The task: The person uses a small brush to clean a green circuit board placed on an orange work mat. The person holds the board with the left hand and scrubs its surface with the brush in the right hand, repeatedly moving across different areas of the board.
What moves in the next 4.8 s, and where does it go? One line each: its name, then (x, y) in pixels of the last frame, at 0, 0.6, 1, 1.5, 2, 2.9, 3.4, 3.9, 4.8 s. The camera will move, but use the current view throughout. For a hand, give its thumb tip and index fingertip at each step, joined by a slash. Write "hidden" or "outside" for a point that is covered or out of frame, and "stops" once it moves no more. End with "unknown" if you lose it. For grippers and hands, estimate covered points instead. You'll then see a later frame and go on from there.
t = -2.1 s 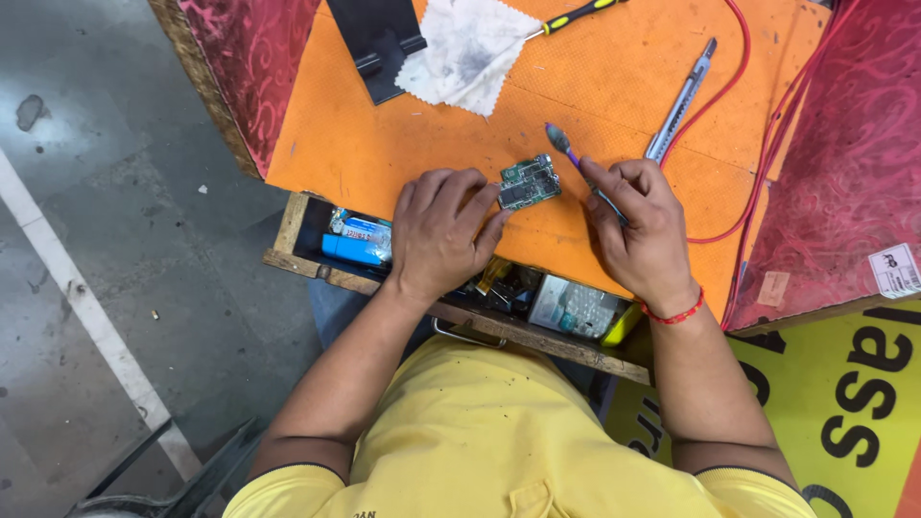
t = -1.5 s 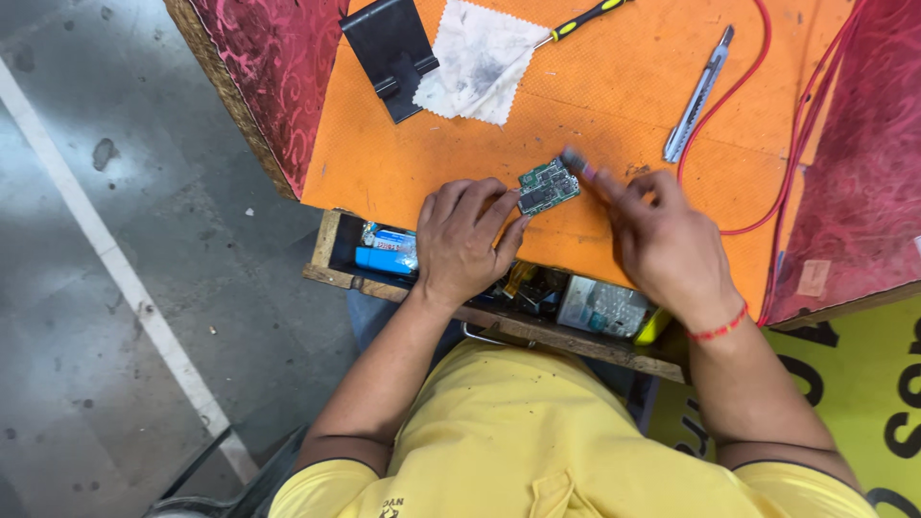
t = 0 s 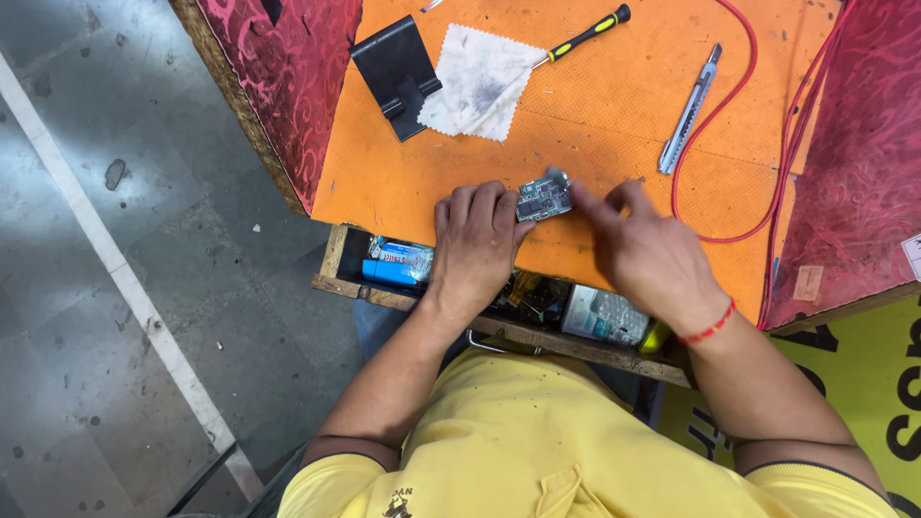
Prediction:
small purple toothbrush: (570, 189) (555, 203) (555, 220) (557, 216) (576, 218) (549, 222) (539, 222) (570, 200) (543, 242)
left hand: (531, 230)/(513, 198) (530, 229)/(511, 198) (531, 229)/(511, 198) (530, 229)/(513, 198) (529, 233)/(513, 201) (531, 256)/(528, 236) (531, 258)/(528, 241) (532, 255)/(528, 247) (533, 257)/(528, 251)
right hand: (599, 237)/(573, 190) (598, 237)/(565, 200) (596, 254)/(555, 224) (597, 248)/(565, 218) (612, 266)/(582, 221) (578, 277)/(554, 218) (572, 265)/(547, 219) (598, 251)/(576, 204) (573, 290)/(547, 236)

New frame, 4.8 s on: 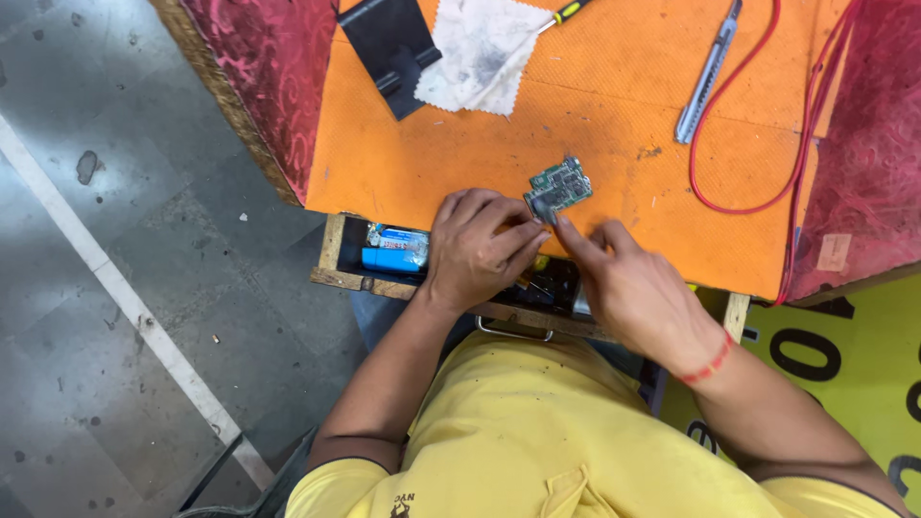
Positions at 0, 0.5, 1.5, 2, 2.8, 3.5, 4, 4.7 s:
small purple toothbrush: (553, 219) (553, 222) (553, 216) (566, 215) (579, 198) (581, 176) (549, 197) (561, 203)
left hand: (543, 235)/(537, 229) (546, 234)/(536, 227) (540, 220)/(518, 186) (539, 218)/(517, 188) (545, 226)/(524, 192) (540, 235)/(537, 216) (537, 234)/(534, 221) (539, 232)/(529, 225)
right hand: (586, 268)/(557, 211) (583, 259)/(551, 212) (589, 255)/(556, 211) (610, 255)/(573, 215) (609, 248)/(585, 200) (602, 235)/(583, 181) (583, 239)/(553, 191) (596, 254)/(566, 204)

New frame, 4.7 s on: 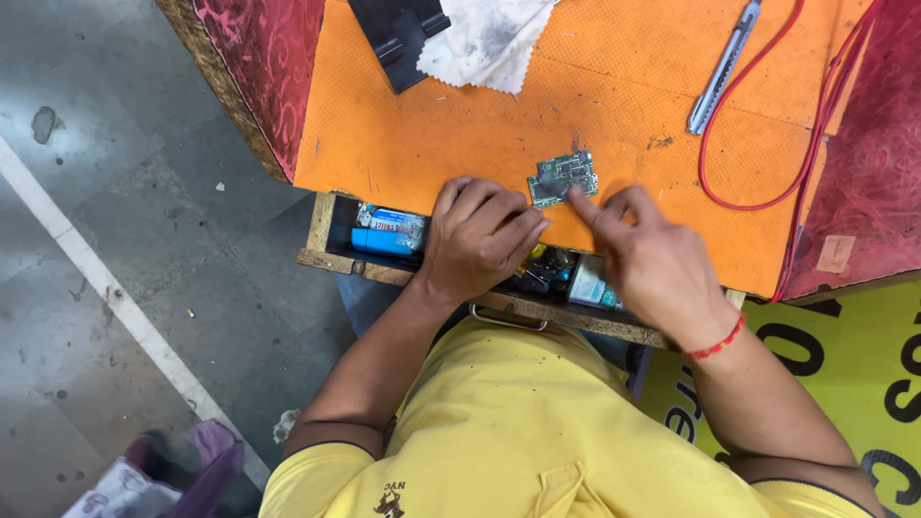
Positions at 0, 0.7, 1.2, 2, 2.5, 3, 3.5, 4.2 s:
small purple toothbrush: (568, 193) (560, 187) (561, 202) (595, 170) (594, 187) (570, 206) (578, 192) (592, 169)
left hand: (545, 222)/(535, 214) (542, 222)/(534, 215) (541, 224)/(533, 218) (544, 215)/(531, 178) stops
right hand: (602, 247)/(574, 194) (579, 245)/(563, 197) (592, 244)/(560, 196) (624, 229)/(603, 174) (628, 243)/(603, 187) (602, 250)/(570, 199) (604, 253)/(577, 193) (617, 240)/(602, 178)

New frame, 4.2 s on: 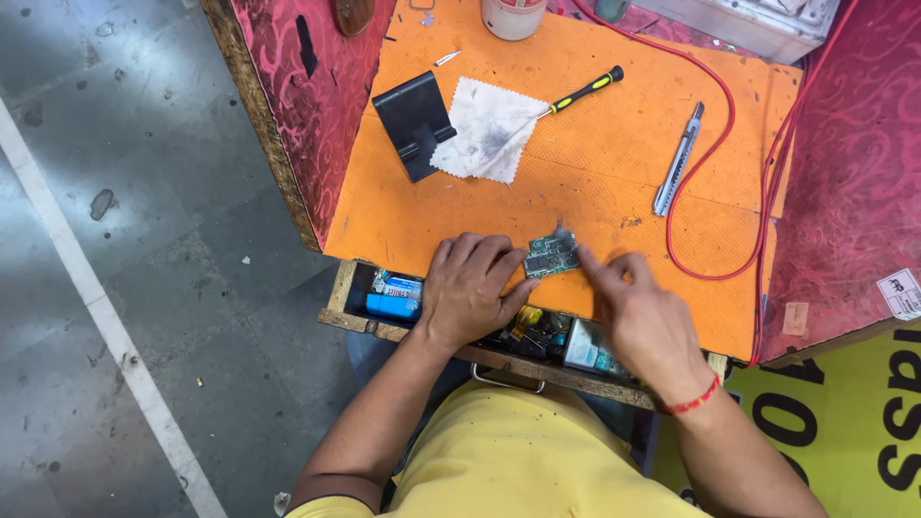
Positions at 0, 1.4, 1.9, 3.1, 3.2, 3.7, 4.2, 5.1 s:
small purple toothbrush: (576, 248) (563, 268) (567, 263) (560, 266) (555, 284) (579, 263) (578, 250) (582, 272)
right hand: (600, 308)/(584, 256) (587, 323)/(566, 273) (590, 324)/(571, 268) (590, 314)/(568, 274) (591, 332)/(561, 285) (603, 320)/(584, 271) (605, 297)/(583, 257) (622, 304)/(583, 274)

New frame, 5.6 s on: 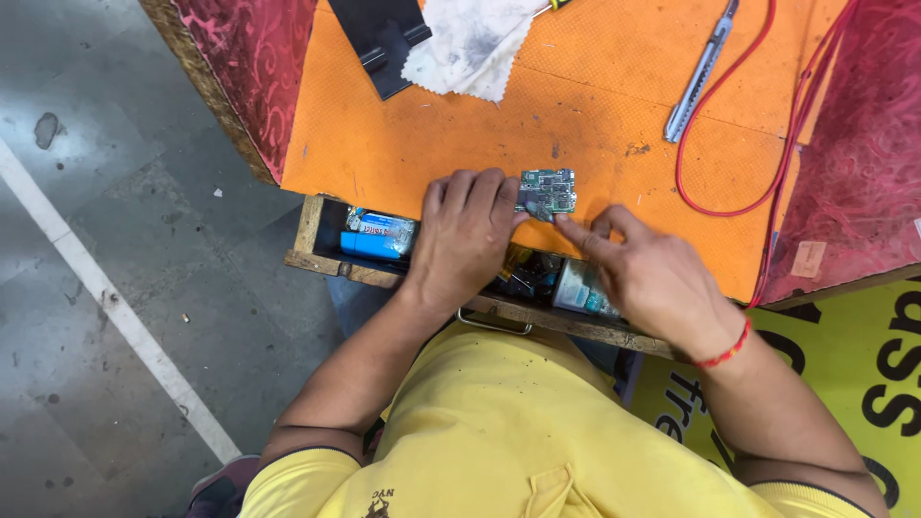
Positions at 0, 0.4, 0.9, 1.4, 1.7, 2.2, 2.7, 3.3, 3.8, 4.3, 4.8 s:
green circuit board: (545, 191) (546, 191) (550, 185) (554, 187) (553, 186) (554, 189) (552, 188) (548, 190) (547, 199) (547, 230) (563, 212)
small purple toothbrush: (553, 217) (568, 190) (550, 201) (565, 219) (549, 210) (556, 204) (554, 197) (579, 183) (576, 188) (569, 233) (566, 228)
left hand: (525, 218)/(514, 180) (537, 224)/(511, 193) (537, 219)/(516, 198) (538, 221)/(518, 193) (535, 213)/(516, 185) (536, 221)/(516, 190) (535, 218)/(511, 188) (530, 221)/(514, 190) (530, 229)/(515, 196) (531, 268)/(517, 232) (542, 248)/(528, 212)
right hand: (591, 260)/(560, 218) (587, 245)/(571, 197) (580, 245)/(550, 200) (586, 259)/(563, 205) (579, 255)/(554, 205) (593, 251)/(562, 205) (580, 259)/(561, 197) (603, 252)/(583, 193) (599, 242)/(583, 194) (588, 295)/(560, 236) (597, 276)/(572, 214)

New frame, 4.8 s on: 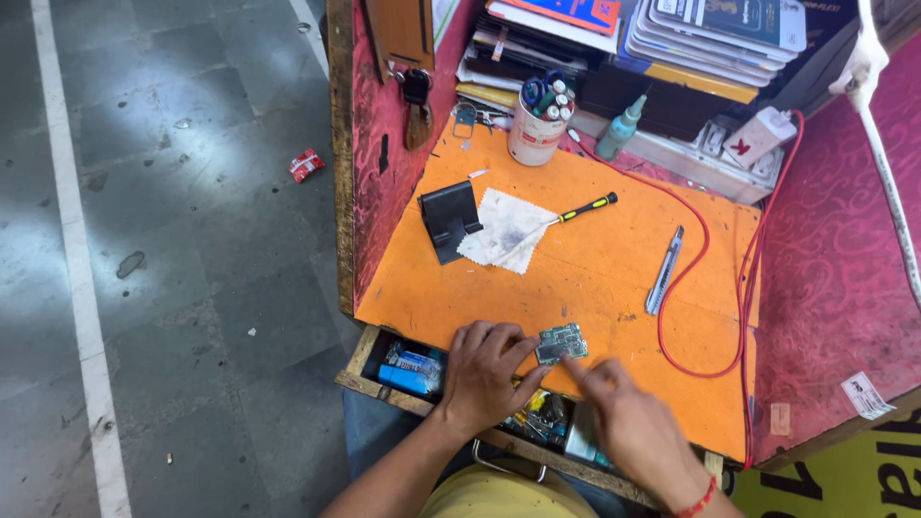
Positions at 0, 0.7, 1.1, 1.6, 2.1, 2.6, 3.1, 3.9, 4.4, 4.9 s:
small purple toothbrush: (563, 358) (578, 332) (578, 332) (582, 327) (579, 317) (579, 323) (575, 328) (557, 354) (574, 337) (594, 330)
right hand: (588, 399)/(567, 347) (592, 390)/(572, 333) (602, 379)/(583, 337) (604, 378)/(582, 331) (598, 376)/(580, 331) (600, 383)/(579, 338) (595, 386)/(574, 340) (601, 393)/(573, 349) (599, 371)/(579, 336) (623, 374)/(597, 338)

